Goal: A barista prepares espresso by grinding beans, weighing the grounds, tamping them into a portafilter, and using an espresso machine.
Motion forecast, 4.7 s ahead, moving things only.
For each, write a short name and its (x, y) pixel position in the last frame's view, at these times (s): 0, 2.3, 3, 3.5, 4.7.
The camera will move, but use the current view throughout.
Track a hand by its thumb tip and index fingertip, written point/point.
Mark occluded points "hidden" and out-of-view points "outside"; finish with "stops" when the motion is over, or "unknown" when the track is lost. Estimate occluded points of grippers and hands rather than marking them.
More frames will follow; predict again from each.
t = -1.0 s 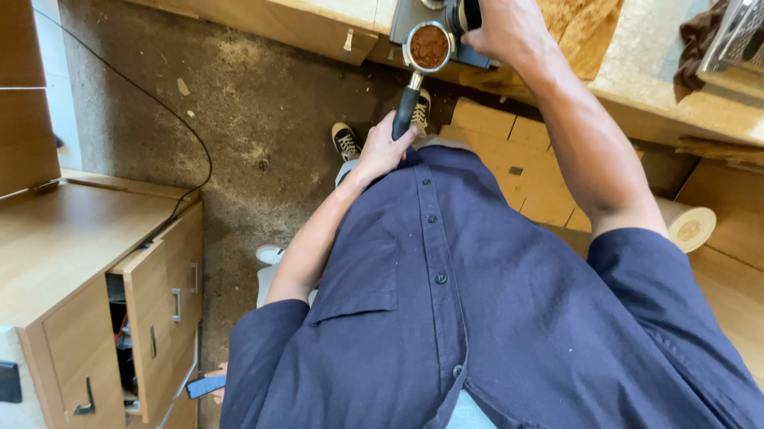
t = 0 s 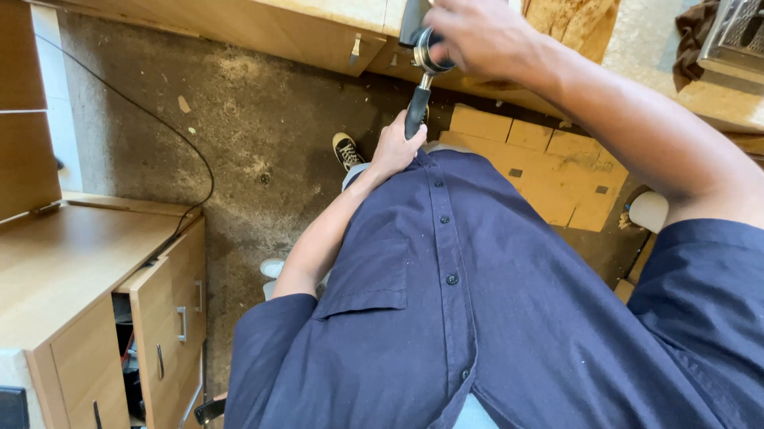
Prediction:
round black coffee distributor: (432, 50) (482, 13) stops
steel tamper with black handle: hidden (436, 14) (431, 49) (429, 51) hidden
left hand: (424, 130)/(420, 132) (419, 113)/(420, 133) (414, 108)/(410, 130) (410, 101)/(406, 123) (418, 153)/(414, 146)
right hand: (450, 82)/(411, 57) (447, 19)/(457, 18) (439, 58)/(449, 37) (434, 52)/(444, 37) unknown

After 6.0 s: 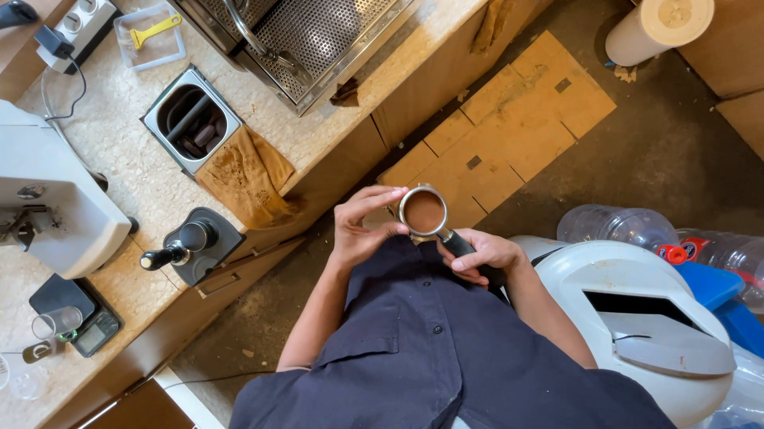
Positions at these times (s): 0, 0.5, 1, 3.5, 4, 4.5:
portafilter with black handle: (444, 235) (344, 37) (312, 7) (366, 17) stops
left hand: (410, 225)/(400, 191) (270, 103)/(254, 96) (175, 27)/(156, 24) (364, 89)/(358, 96) (363, 93)/(359, 99) (357, 137)/(360, 142)
right hand: (453, 265)/(451, 258) (335, 85)/(325, 58) (306, 30)/outside unknown

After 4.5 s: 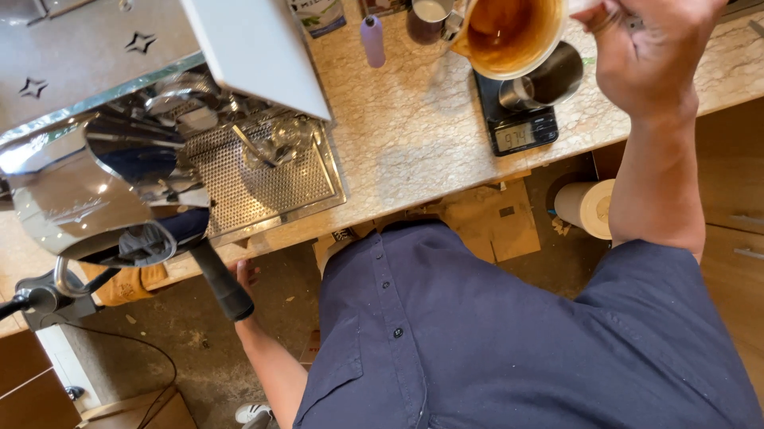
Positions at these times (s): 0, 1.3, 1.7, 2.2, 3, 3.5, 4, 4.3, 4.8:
coffee-stained espresso jug: (511, 31) (142, 253) hidden hidden hidden hidden hidden hidden hidden
left hand: (241, 260)/(247, 259) (205, 276)/(180, 255) (219, 224)/(182, 222) (265, 331)/(262, 307) (133, 373)/(135, 374) outside outside outside outside
right hand: outside/(585, 14) (185, 254)/(127, 240) (210, 280)/(178, 264) (250, 300)/(244, 300) (70, 383)/(77, 381) outside outside outside outside

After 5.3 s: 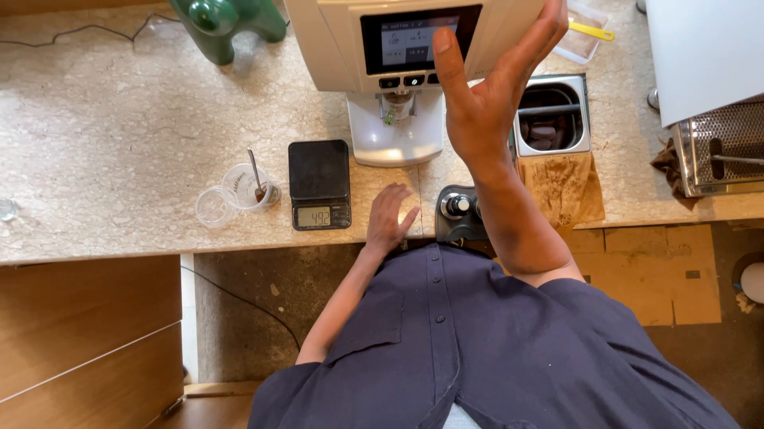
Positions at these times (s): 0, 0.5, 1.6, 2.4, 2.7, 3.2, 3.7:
right hand: (448, 33)/outside (397, 228)/(409, 225) (441, 240)/(445, 242) (438, 240)/(450, 242) (435, 240)/(446, 242) (429, 244)/(446, 248) (431, 246)/(444, 251)

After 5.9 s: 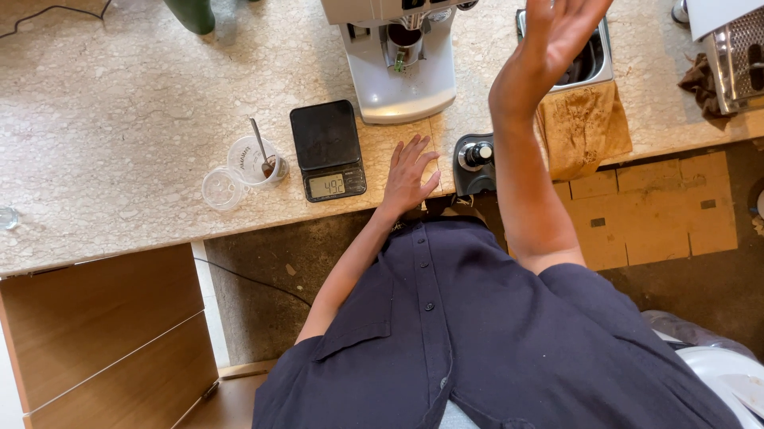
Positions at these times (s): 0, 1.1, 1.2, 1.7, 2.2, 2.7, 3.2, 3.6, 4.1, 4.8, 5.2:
small metal dosing cup with green handle: (405, 44) (411, 50) (411, 52) (376, 110) (338, 138) stops
clear plastic cup of coffee grounds: (257, 161) (257, 161) (257, 161) (257, 161) (257, 161) (259, 165) (329, 179) (339, 183) (326, 174) (295, 183) (291, 184)
metal spoon: (260, 145) (260, 145) (260, 145) (260, 145) (260, 145) (266, 157) (340, 173) (346, 174) (362, 153) (361, 129) (370, 122)
left hand: (440, 172)/(440, 157) (440, 172)/(438, 158) (440, 172)/(438, 157) (429, 202)/(429, 189) (299, 203)/(298, 202) (289, 158)/(241, 157) (337, 180)/(302, 161) (337, 180)/(312, 161) (338, 183)/(296, 163) (316, 191)/(264, 182) (313, 193)/(260, 184)
right hand: (519, 3)/outside (420, 68)/(412, 76) (420, 72)/(412, 77) (390, 127)/(385, 133) (356, 151)/(357, 158) (358, 153)/(365, 147) (348, 166)/(355, 168) (350, 174)/(355, 173) (384, 135)/(379, 156) (376, 128)/(375, 133) (393, 112)/(385, 127)

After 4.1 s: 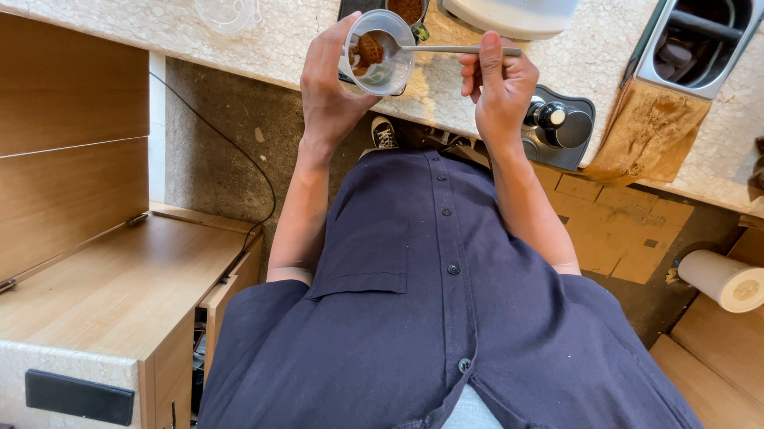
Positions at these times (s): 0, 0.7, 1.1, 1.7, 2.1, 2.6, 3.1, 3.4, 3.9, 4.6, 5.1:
clear plastic cup of coffee grounds: (380, 54) (328, 43) (324, 42) (329, 45) (321, 50) stops
metal spoon: (439, 49) (450, 13) (465, 9) (458, 4) (452, 7) (463, 8) (446, 11) (450, 14) (461, 10) stops
left hand: (389, 73)/(356, 18) (352, 67)/(293, 22) (347, 68)/(288, 22) (349, 72)/(294, 24) (343, 76)/(286, 30) (348, 76)/(292, 27) (344, 76)/(287, 30) stops
right hand: (490, 40)/(459, 64) (479, 23)/(468, 30) (512, 12)/(482, 27) outside/(474, 27) outside/(469, 25) (502, 5)/(480, 32) (474, 5)/(468, 44) (486, 7)/(468, 34) (493, 9)/(477, 30) stops

